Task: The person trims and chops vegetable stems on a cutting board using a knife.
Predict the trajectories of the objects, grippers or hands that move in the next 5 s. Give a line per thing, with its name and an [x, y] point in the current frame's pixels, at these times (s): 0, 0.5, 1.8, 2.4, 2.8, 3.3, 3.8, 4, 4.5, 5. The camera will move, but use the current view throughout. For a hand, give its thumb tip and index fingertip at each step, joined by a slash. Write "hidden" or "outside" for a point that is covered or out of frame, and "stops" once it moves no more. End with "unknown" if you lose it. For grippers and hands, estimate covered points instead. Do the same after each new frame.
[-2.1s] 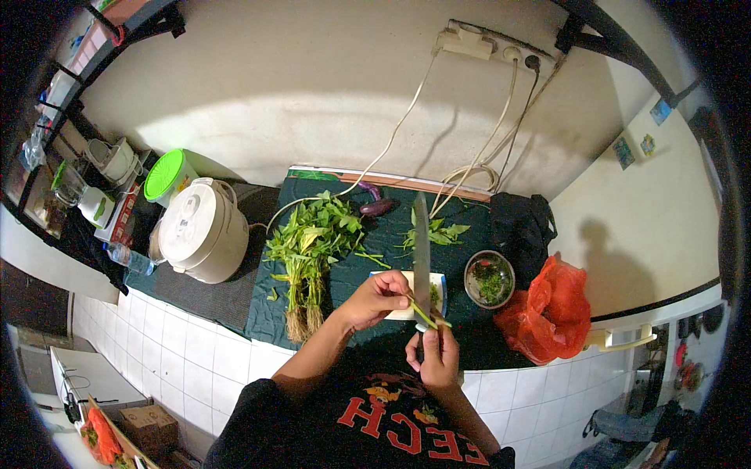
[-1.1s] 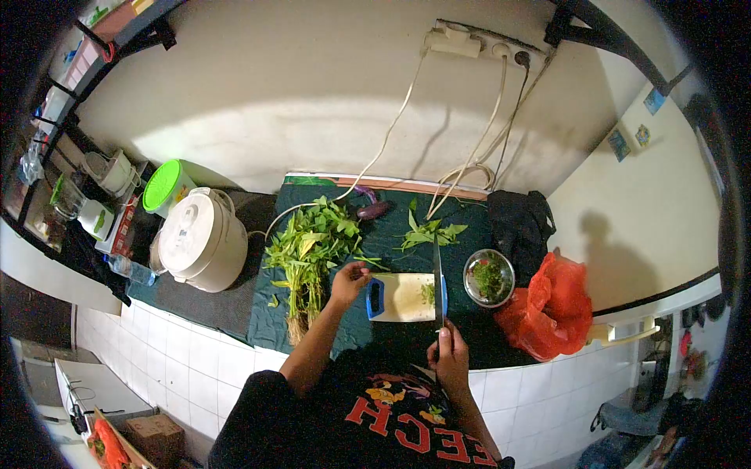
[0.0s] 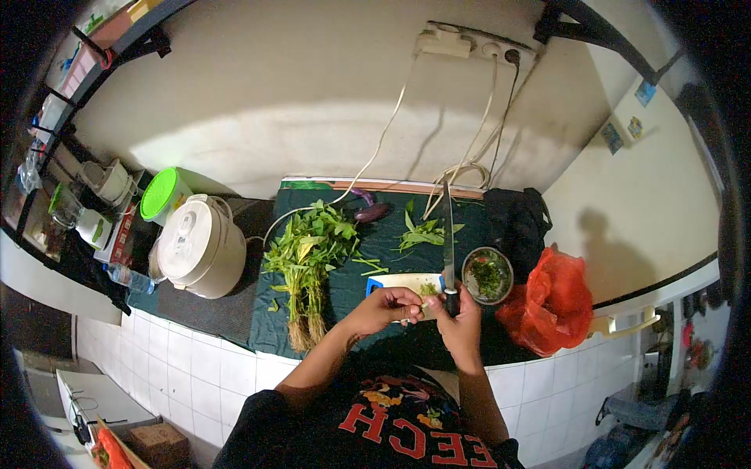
large kitchen knife with black handle: [448, 246] [458, 242] [429, 273] [414, 276] [406, 281] [394, 285] [391, 282] [391, 284] [378, 283] [382, 285]
green vegetable stem: [420, 307] [420, 327] [409, 304] [407, 309] [399, 307] [392, 316] [387, 311] [390, 315] [390, 320] [393, 324]
left hand: [416, 312]/[422, 307] [418, 314]/[427, 309] [402, 301]/[409, 296] [400, 304]/[405, 299] [402, 308]/[402, 283] [398, 321]/[391, 265] [384, 310]/[382, 277] [384, 314]/[382, 279] [384, 325]/[386, 279] [377, 308]/[376, 287]
right hand: [432, 298]/[444, 278] [436, 301]/[444, 279] [453, 331]/[415, 308] [440, 333]/[409, 322] [430, 337]/[408, 338] [419, 343]/[397, 326] [418, 344]/[391, 329] [416, 345]/[391, 324] [401, 343]/[393, 353] [411, 343]/[389, 347]

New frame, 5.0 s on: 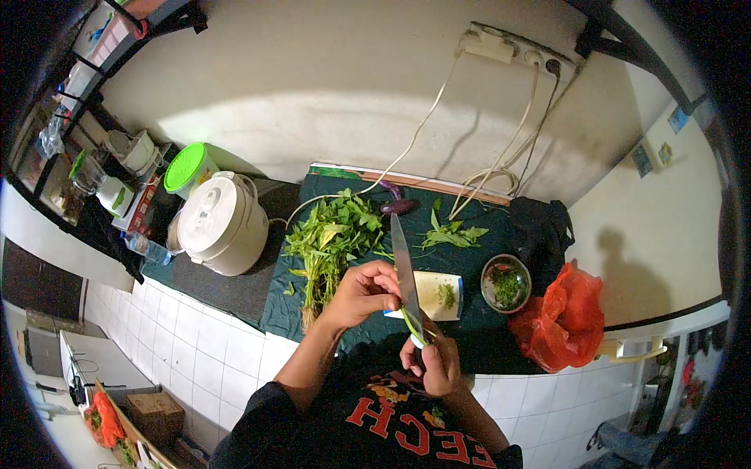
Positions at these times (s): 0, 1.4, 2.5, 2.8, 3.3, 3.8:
large kitchen knife with black handle: [406, 281] [486, 279] [464, 288] [472, 262] [485, 227] [447, 250]
green vegetable stem: [412, 321] [417, 269] [406, 260] [429, 264] [435, 284] [422, 285]
left hand: [398, 304]/[399, 282] [413, 269]/[410, 262] [402, 265]/[403, 264] [423, 273]/[422, 268] [427, 300]/[431, 288] [419, 284]/[424, 277]
right hand: [429, 343]/[405, 344] [483, 328]/[474, 305] [465, 338]/[467, 315] [464, 308]/[462, 293] [446, 287]/[464, 268] [479, 299]/[443, 285]

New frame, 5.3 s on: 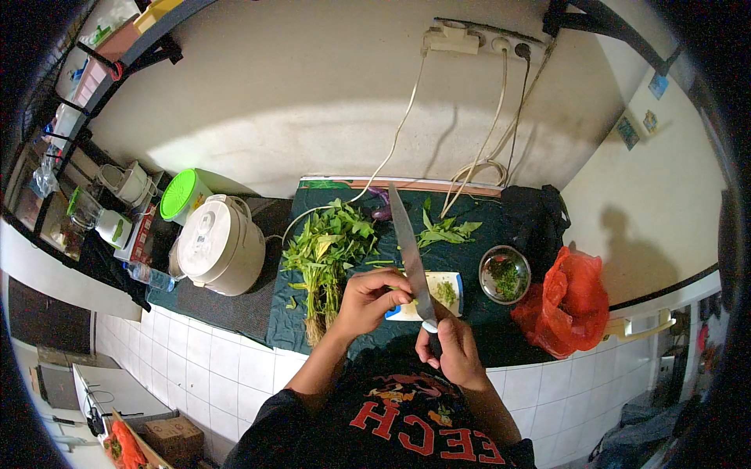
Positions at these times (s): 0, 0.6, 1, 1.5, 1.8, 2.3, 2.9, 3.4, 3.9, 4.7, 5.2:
large kitchen knife with black handle: [412, 264] [403, 270] [400, 274] [402, 275] [400, 275] [405, 266] [410, 266] [407, 266] [485, 268] [486, 318] [465, 345]
green vegetable stem: [412, 301] [398, 296] [401, 299] [406, 303] [413, 312] [415, 308] [425, 313] [418, 311] [409, 274] [408, 273] [410, 287]
left hand: [410, 298]/[411, 289] [405, 304]/[396, 279] [399, 300]/[401, 290] [397, 293]/[398, 283] [399, 297]/[398, 290] [394, 288]/[400, 283] [405, 294]/[415, 278] [404, 293]/[420, 287] [400, 279]/[403, 278] [402, 275]/[396, 268] [409, 294]/[412, 287]
right hand: [449, 319]/[416, 304] [435, 325]/[410, 308] [431, 330]/[409, 308] [432, 328]/[411, 308] [431, 327]/[409, 324] [432, 326]/[411, 324] [432, 323]/[418, 298] [430, 317]/[437, 282] [492, 308]/[487, 291] [491, 346]/[489, 335] [467, 367]/[475, 359]

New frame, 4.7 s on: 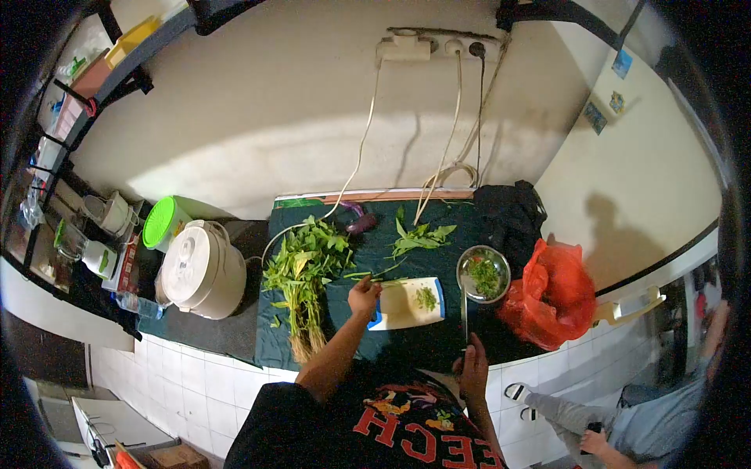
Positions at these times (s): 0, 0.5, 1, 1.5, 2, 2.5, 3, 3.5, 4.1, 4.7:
large kitchen knife with black handle: [465, 319] [448, 348] [457, 348] [424, 325] [423, 313] [419, 305] [413, 301] [410, 306] [406, 301] [403, 303]
green vegetable stem: [385, 283] [389, 296] [397, 293] [400, 303] [406, 308] [408, 311] [406, 311] [404, 314] [402, 315] [397, 315]
left hand: [380, 285]/[373, 278] [388, 303]/[390, 296] [393, 303]/[396, 296] [395, 312]/[400, 305] [399, 323]/[406, 312] [398, 324]/[407, 310] [398, 321]/[404, 311] [398, 322]/[402, 314] [396, 324]/[400, 318] [393, 321]/[390, 318]
right hand: [472, 346]/[471, 335] [453, 369]/[460, 360] [464, 377]/[473, 363] [433, 347]/[438, 342] [432, 337]/[440, 334] [428, 327]/[435, 324] [420, 323]/[428, 319] [419, 324]/[426, 326] [416, 321]/[424, 319] [414, 322]/[420, 320]

